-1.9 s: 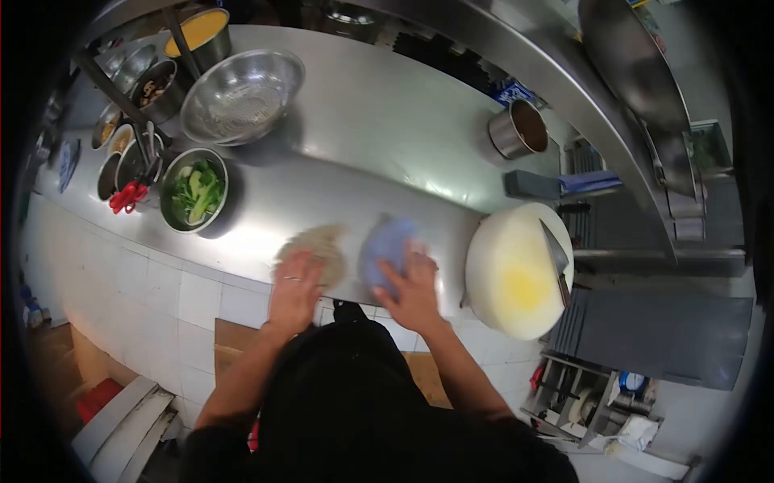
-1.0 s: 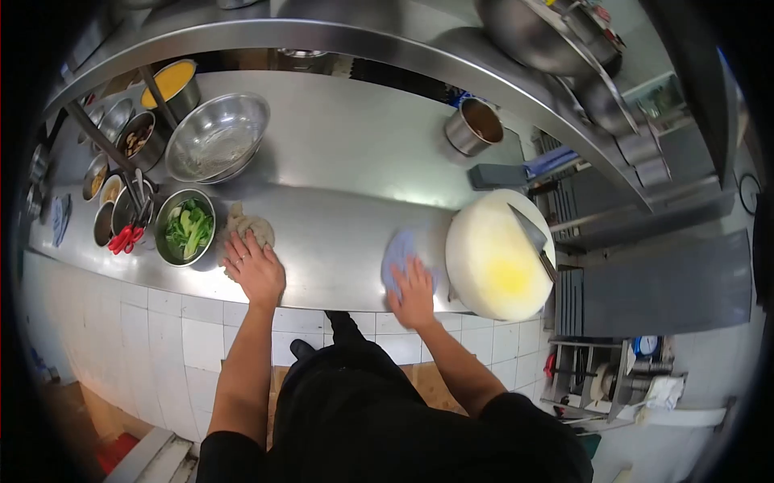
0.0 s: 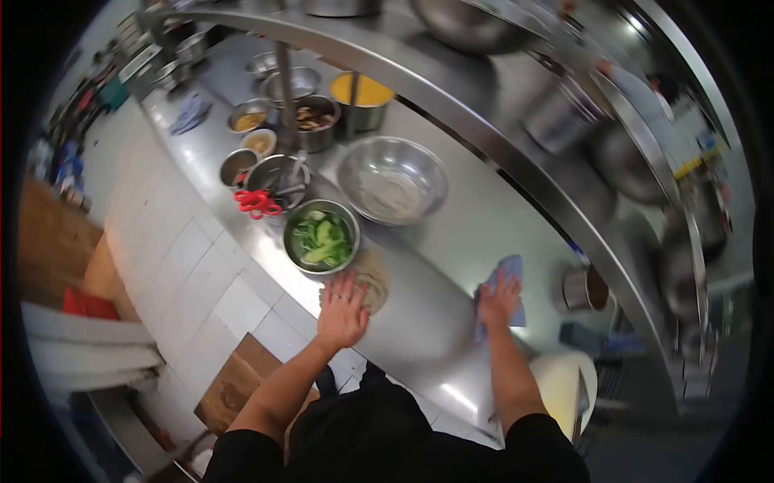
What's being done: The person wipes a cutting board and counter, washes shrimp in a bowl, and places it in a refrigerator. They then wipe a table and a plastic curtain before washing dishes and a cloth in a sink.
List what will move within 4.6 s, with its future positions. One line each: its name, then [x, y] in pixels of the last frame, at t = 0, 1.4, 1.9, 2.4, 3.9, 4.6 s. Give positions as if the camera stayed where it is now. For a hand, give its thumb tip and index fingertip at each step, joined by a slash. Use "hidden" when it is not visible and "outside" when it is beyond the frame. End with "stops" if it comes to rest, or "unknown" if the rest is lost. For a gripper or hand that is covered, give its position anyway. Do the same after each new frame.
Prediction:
blue cloth: [505, 290] [404, 265] [486, 369] [470, 409] [271, 281] [174, 153]
beige cloth: [365, 283] [357, 283] [362, 286] [286, 375] [203, 402] [153, 379]
left hand: [363, 306]/[361, 281] [363, 306]/[360, 281] [367, 311]/[366, 286] [279, 396]/[283, 387] [198, 390]/[202, 388] [150, 365]/[154, 370]
right hand: [483, 275]/[502, 261] [381, 281]/[388, 258] [471, 341]/[496, 337] [456, 429]/[455, 417] [265, 302]/[254, 288] [163, 169]/[159, 151]

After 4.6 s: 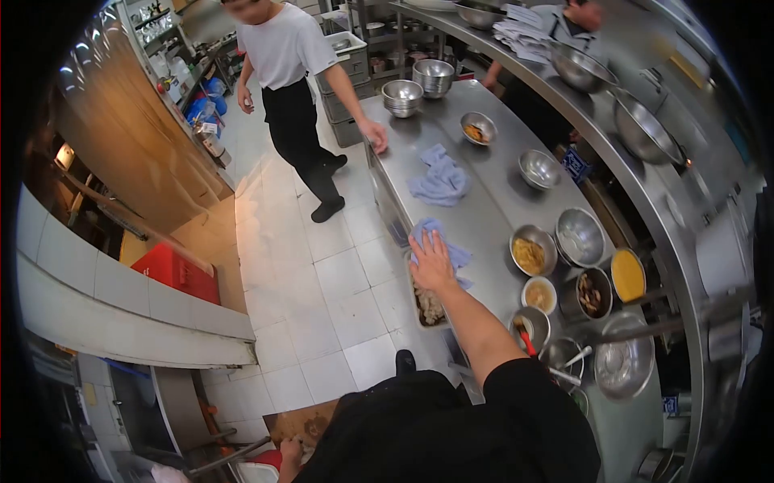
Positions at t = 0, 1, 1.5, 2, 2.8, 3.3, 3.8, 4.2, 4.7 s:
blue cloth: [438, 250] [375, 130] [363, 103] [267, 148] [149, 164] [152, 165] [142, 195] [103, 207] [84, 217]
beige cloth: [298, 447] [249, 271] [223, 235] [203, 204] [120, 192] [120, 232] [114, 245] [87, 229] [84, 220]
left hand: [301, 435]/[299, 436] [251, 263]/[255, 265] [243, 246]/[242, 255] [202, 197]/[196, 206] [117, 197]/[113, 196] [114, 237]/[114, 241] [109, 249]/[111, 252] [88, 227]/[88, 229] [78, 209]/[80, 210]
right hand: [414, 260]/[414, 233] [357, 139]/[358, 122] [348, 109]/[350, 94] [265, 148]/[263, 148] [149, 151]/[150, 154] [142, 163]/[143, 164] [136, 197]/[141, 195] [98, 215]/[97, 213] [80, 220]/[82, 219]

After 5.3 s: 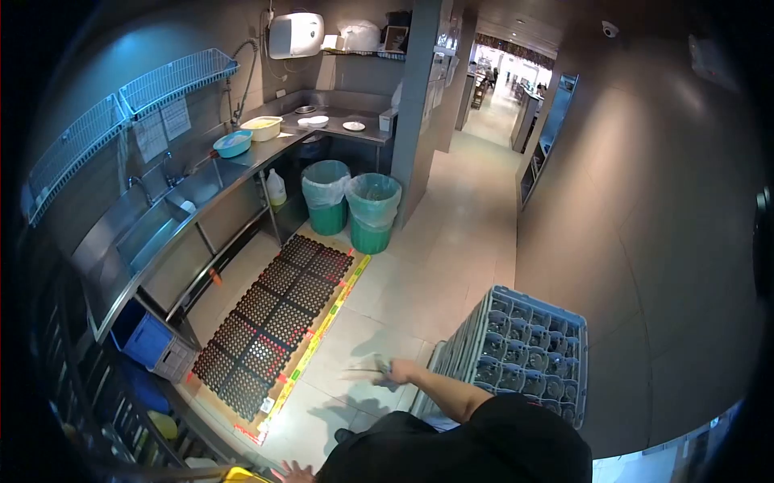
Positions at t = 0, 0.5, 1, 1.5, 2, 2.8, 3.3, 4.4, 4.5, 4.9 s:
blue cloth: [389, 380] [319, 267] [277, 181] [257, 133] [228, 113] [234, 142] [226, 124] [213, 152] [206, 160] [204, 160]
beige cloth: [375, 367] [330, 284] [304, 227] [254, 124] [224, 109] [225, 146] [220, 123] [210, 150] [204, 157] [200, 158]
left hand: [310, 462]/[301, 448] [243, 331]/[237, 322] [228, 293]/[226, 297] [201, 240]/[200, 243] [206, 250]/[205, 256] [190, 164]/[186, 168] [199, 163]/[196, 167] [208, 145]/[206, 148] [202, 153]/[202, 156] [204, 154]/[202, 157]
right hand: [381, 376]/[389, 372] [405, 371]/[405, 367] [311, 227]/[311, 227] [258, 118]/[259, 115] [232, 94]/[232, 94] [231, 144]/[232, 146] [221, 109]/[221, 110] [210, 151]/[206, 157] [207, 156]/[204, 161] [204, 156]/[202, 160]

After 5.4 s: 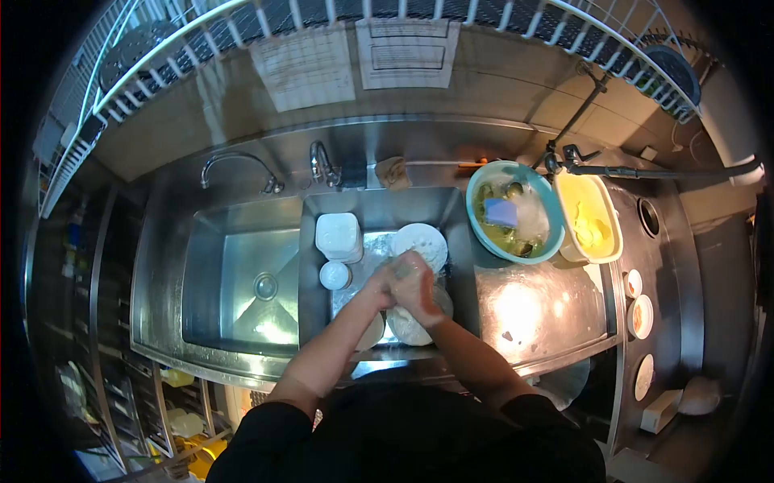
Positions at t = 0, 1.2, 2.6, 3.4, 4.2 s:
blue cloth: hidden [398, 294] hidden [420, 263] [436, 269]
left hand: [401, 256]/[410, 257] [412, 270]/[427, 287] [429, 306]/[420, 305] [400, 246]/[424, 245] [452, 282]/[450, 281]
right hand: [387, 269]/[397, 262] [407, 274]/[406, 270] [379, 327]/[381, 325] [437, 243]/[440, 242] [389, 320]/[394, 315]

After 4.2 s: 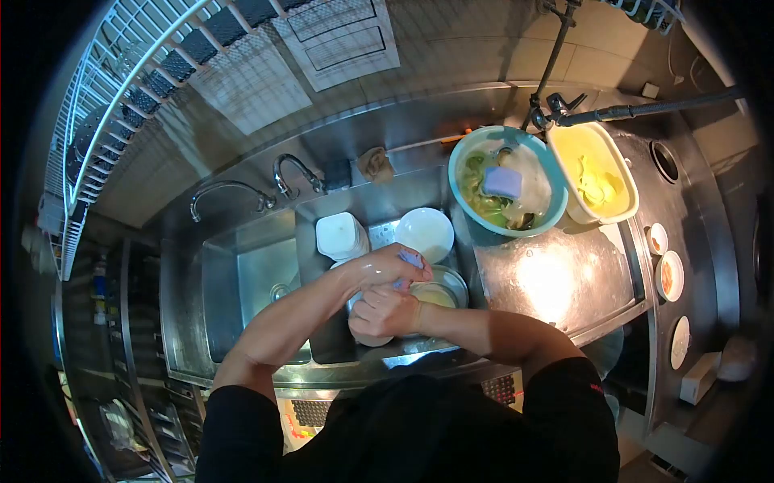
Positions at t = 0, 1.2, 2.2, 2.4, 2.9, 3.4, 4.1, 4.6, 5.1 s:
blue cloth: [409, 263] [397, 300] [402, 293] [412, 321] [404, 288] [398, 324] [402, 304] [388, 327] [386, 291]
left hand: [427, 275]/[427, 273] [395, 252]/[399, 248] [379, 279]/[374, 245] [380, 303]/[407, 276] [397, 293]/[395, 285] [409, 312]/[407, 314] [388, 307]/[384, 301] [403, 313]/[397, 315] [389, 305]/[386, 309]
right hand: [367, 323]/[370, 317] [413, 279]/[383, 277] [398, 300]/[397, 300] [398, 315]/[396, 311] [410, 299]/[415, 295] [411, 293]/[405, 287] [398, 304]/[389, 292] [396, 295]/[392, 286] [375, 293]/[374, 281]

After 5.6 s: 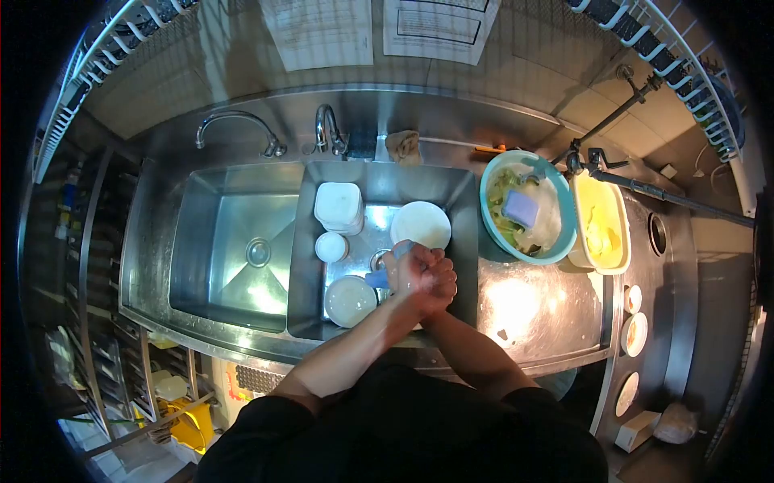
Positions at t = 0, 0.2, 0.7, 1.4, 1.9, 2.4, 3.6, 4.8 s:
blue cloth: [381, 278] [376, 283] [408, 298] [523, 210] [520, 227] [524, 224] [431, 253] hidden
left hand: [427, 253]/[424, 262] [433, 237]/[427, 247] [393, 197]/[437, 214] [400, 236]/[459, 209] [418, 199]/[445, 206] [443, 207]/[449, 224] [415, 260]/[420, 231] [397, 300]/[396, 296]
right hand: [386, 245]/[386, 249] [376, 251]/[378, 254] [396, 304]/[393, 307] [504, 223]/[518, 212] [547, 214]/[546, 222] [466, 202]/[445, 208] [421, 266]/[416, 243] [403, 289]/[402, 274]

